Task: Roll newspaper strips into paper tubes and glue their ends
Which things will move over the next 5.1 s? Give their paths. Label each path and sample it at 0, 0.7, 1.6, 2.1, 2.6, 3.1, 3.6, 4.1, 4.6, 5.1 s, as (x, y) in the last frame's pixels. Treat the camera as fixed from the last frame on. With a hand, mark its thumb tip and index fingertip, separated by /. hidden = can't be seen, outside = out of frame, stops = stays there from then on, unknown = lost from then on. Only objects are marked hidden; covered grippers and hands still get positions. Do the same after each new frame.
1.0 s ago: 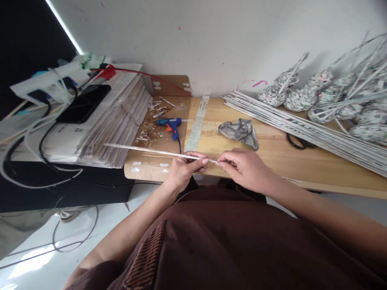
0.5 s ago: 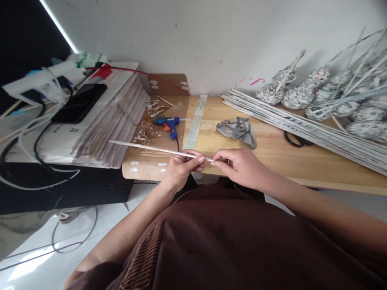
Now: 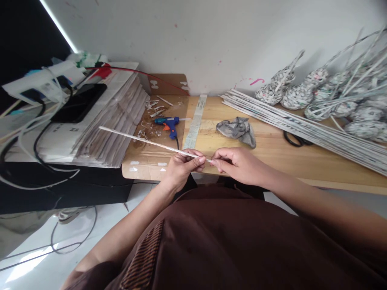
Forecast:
rolled newspaper tube: (183, 153) (187, 154) (188, 155) (193, 156) (195, 156) (198, 158) (208, 161) (211, 164) (211, 167) (224, 176)
right hand: (211, 163)/(217, 169) (213, 160)/(214, 166) (211, 163)/(216, 170) (209, 165)/(215, 169) (210, 167)/(215, 170) (210, 165)/(219, 172) (213, 163)/(217, 177) (212, 161)/(215, 177) (210, 164)/(214, 178) (210, 166)/(216, 180)

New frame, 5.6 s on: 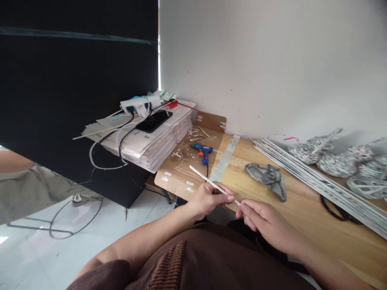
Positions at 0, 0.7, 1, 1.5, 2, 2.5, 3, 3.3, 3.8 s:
rolled newspaper tube: (238, 204) (235, 199) (258, 225) (237, 204) (260, 226) (262, 232) (265, 237) (235, 201) (234, 198)
left hand: (236, 198)/(233, 196) (239, 201)/(237, 197) (237, 198)/(233, 196) (237, 199)/(234, 199) (235, 195)/(232, 193) (237, 198)/(234, 195) (232, 190)/(229, 192) stops

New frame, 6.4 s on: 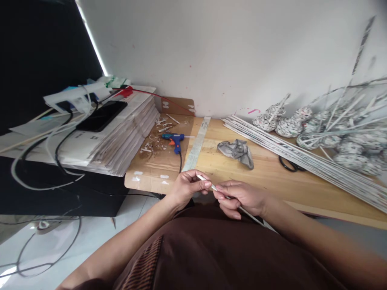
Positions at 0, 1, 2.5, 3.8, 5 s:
rolled newspaper tube: (248, 213) (216, 190) (282, 173) (282, 157) hidden
left hand: (212, 183)/(209, 181) (213, 183)/(209, 181) (197, 155)/(191, 146) (195, 190)/(196, 175) (194, 171)/(192, 170)
right hand: (216, 188)/(225, 200) (211, 190)/(213, 197) (277, 172)/(267, 168) (281, 156)/(282, 157) (215, 167)/(202, 162)

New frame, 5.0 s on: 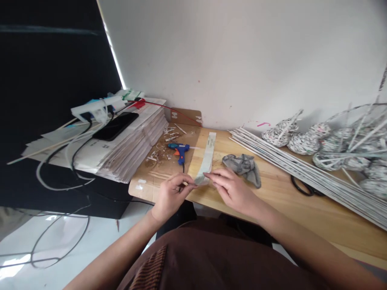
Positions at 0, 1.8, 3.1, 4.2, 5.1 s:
long newspaper strip: (206, 164) (183, 214) (204, 195) (204, 193) (200, 189)
crumpled grey cloth: (243, 167) hidden hidden (241, 163) (246, 157)
left hand: (195, 186)/(193, 185) (139, 256)/(134, 261) (237, 152)/(241, 154) (226, 141)/(230, 147) (218, 130)/(226, 138)
right hand: (217, 183)/(204, 177) (227, 160)/(219, 163) (239, 164)/(237, 163) (236, 150)/(235, 156) (245, 145)/(246, 149)

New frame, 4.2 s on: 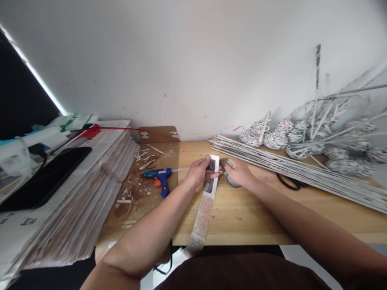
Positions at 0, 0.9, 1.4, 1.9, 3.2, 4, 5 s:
long newspaper strip: (201, 225) (196, 222) (198, 221) stops
crumpled grey cloth: (230, 173) (233, 167) (228, 170) (225, 161) (233, 169) stops
left hand: (211, 155)/(216, 160) (199, 146)/(210, 152) (211, 153)/(211, 157) (210, 156)/(211, 157) (216, 156)/(215, 159) (218, 158)/(218, 162) (219, 160)/(219, 164)
right hand: (222, 161)/(222, 167) (230, 155)/(231, 158) (224, 160)/(222, 159) (221, 163)/(221, 151) (221, 152)/(218, 158) (217, 159)/(213, 163) (218, 158)/(216, 161)

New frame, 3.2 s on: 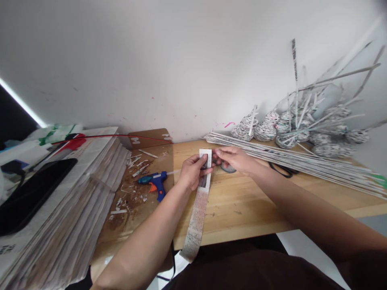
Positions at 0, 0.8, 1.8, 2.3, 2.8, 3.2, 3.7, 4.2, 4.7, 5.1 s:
left hand: (209, 154)/(209, 156) (212, 156)/(212, 160) (213, 158)/(214, 161) (216, 160)/(214, 163) (215, 160)/(213, 162) (216, 161)/(214, 162) (217, 161)/(216, 164) (214, 159)/(214, 162) stops
right hand: (214, 150)/(212, 155) (211, 156)/(207, 162) (211, 155)/(210, 159) (210, 155)/(211, 159) (212, 156)/(209, 159) (212, 154)/(212, 159) (210, 154)/(214, 159) (211, 159)/(211, 163) stops

